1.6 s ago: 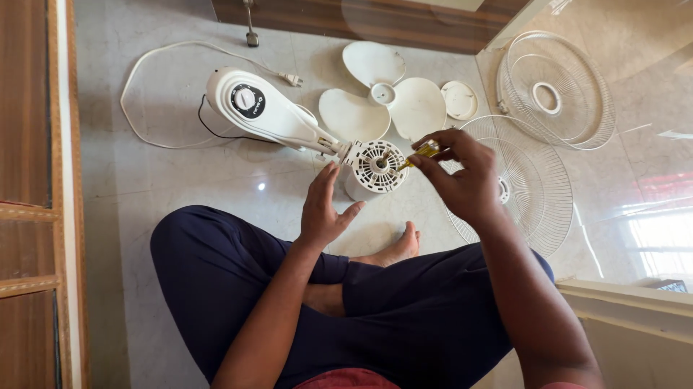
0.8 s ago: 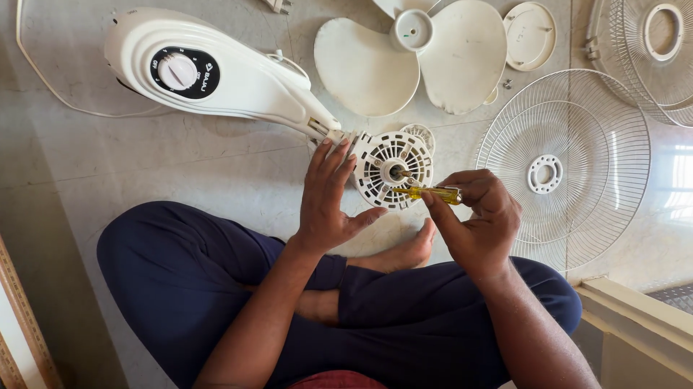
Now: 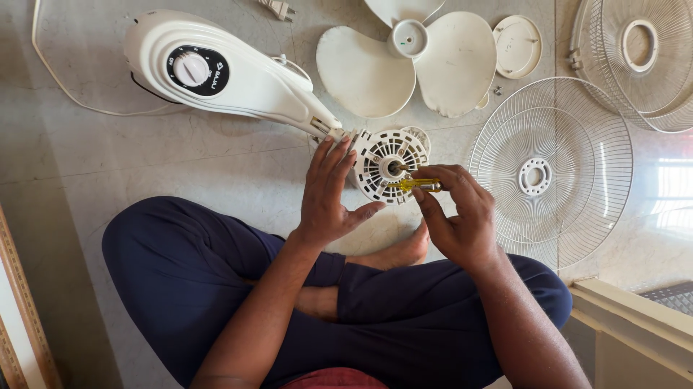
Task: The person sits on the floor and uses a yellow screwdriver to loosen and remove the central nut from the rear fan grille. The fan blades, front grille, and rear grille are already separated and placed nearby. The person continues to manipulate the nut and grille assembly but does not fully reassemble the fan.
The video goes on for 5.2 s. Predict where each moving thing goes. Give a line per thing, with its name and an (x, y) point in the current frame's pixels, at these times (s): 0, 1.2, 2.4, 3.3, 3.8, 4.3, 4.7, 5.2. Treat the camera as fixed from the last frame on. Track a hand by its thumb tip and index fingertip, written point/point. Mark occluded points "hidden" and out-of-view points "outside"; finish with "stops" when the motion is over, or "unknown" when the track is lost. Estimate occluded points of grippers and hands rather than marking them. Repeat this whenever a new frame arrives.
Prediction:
yellow screwdriver: (415, 185) (408, 159) (399, 163) (403, 159) (397, 162) (398, 165) (404, 161) (398, 165)
right hand: (415, 191)/(422, 169) (408, 161)/(417, 139) (403, 165)/(409, 146) (406, 164)/(418, 130) (411, 168)/(406, 145) (401, 169)/(402, 150) (403, 159)/(416, 142) (409, 165)/(412, 158)

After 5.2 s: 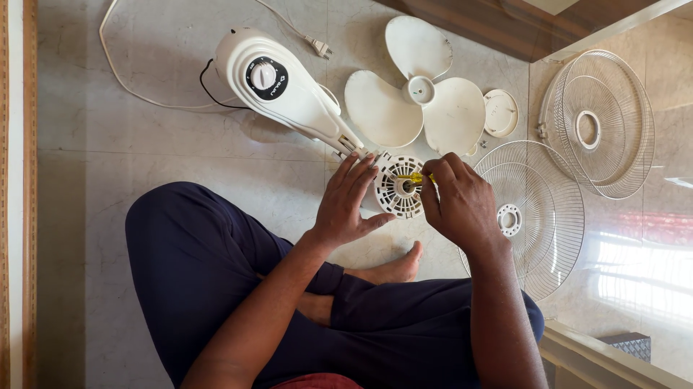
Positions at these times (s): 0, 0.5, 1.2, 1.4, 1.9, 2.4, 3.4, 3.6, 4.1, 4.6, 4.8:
yellow screwdriver: (415, 177) (416, 177) (503, 181) (471, 224) (441, 200) (442, 197) (446, 194) (446, 193) (440, 192) stops
left hand: (396, 217)/(374, 168) (396, 217)/(375, 167) (381, 200)/(359, 164) (343, 158)/(335, 157) (347, 135)/(348, 134) (354, 139)/(349, 131) stops
right hand: (424, 178)/(427, 173) (416, 173)/(426, 169) (529, 162)/(518, 169) (476, 170)/(469, 171) (412, 222)/(436, 164) (411, 222)/(434, 165) (419, 221)/(438, 163) (418, 220)/(438, 163) (412, 219)/(436, 159) stops

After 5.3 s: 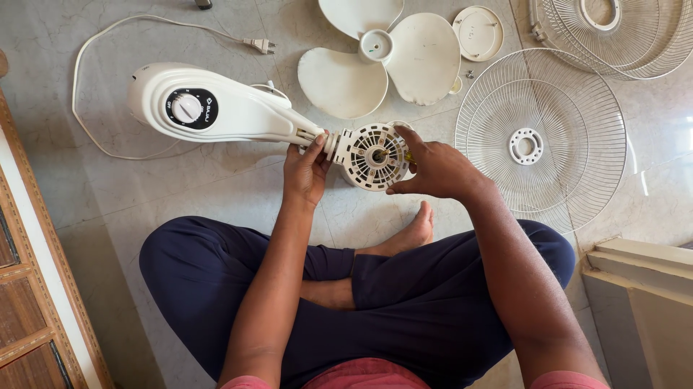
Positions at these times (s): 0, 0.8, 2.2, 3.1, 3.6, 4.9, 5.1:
yellow screwdriver: (408, 158) (408, 157) (410, 156) (462, 220) (471, 230) (376, 174) (339, 170)
white fan body with motor: (271, 121) (269, 120) (270, 121) (277, 142) (277, 142) (255, 82) (226, 51)
left hand: (322, 138)/(310, 128) (320, 138)/(312, 128) (313, 137)/(307, 129) (355, 264)/(351, 257) (361, 272)/(345, 245) (278, 97)/(286, 99) (249, 74)/(258, 81)
right hand: (388, 195)/(397, 126) (385, 197)/(396, 126) (385, 197)/(397, 123) (448, 225)/(450, 198) (456, 235)/(472, 217) (349, 191)/(377, 133) (312, 184)/(346, 128)

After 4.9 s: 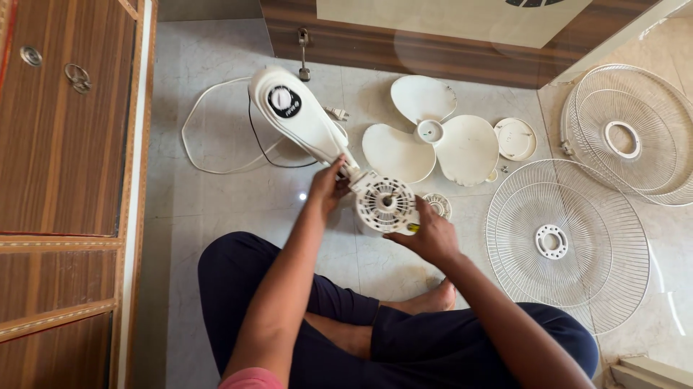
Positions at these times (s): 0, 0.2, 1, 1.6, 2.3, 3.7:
yellow screwdriver: (413, 227) (382, 217) (353, 208) (434, 216) (518, 232) (594, 213)
white fan body with motor: (328, 145) (313, 122) (309, 109) (296, 102) stops
white three-blade fan propeller: (429, 132) (429, 132) (429, 132) (429, 132) (450, 124) (440, 115)
white wire rear grille: (551, 241) (551, 241) (551, 241) (551, 241) (551, 241) (590, 207)
left hand: (343, 157)/(347, 161) (327, 138)/(330, 145) (312, 120)/(318, 133) (326, 218)/(320, 212) (430, 188)/(442, 158) (461, 215)/(468, 190)
right hand: (387, 236)/(418, 194) (357, 224)/(393, 186) (328, 210)/(364, 179) (424, 225)/(437, 199) (499, 240)/(522, 212) (569, 207)/(589, 199)

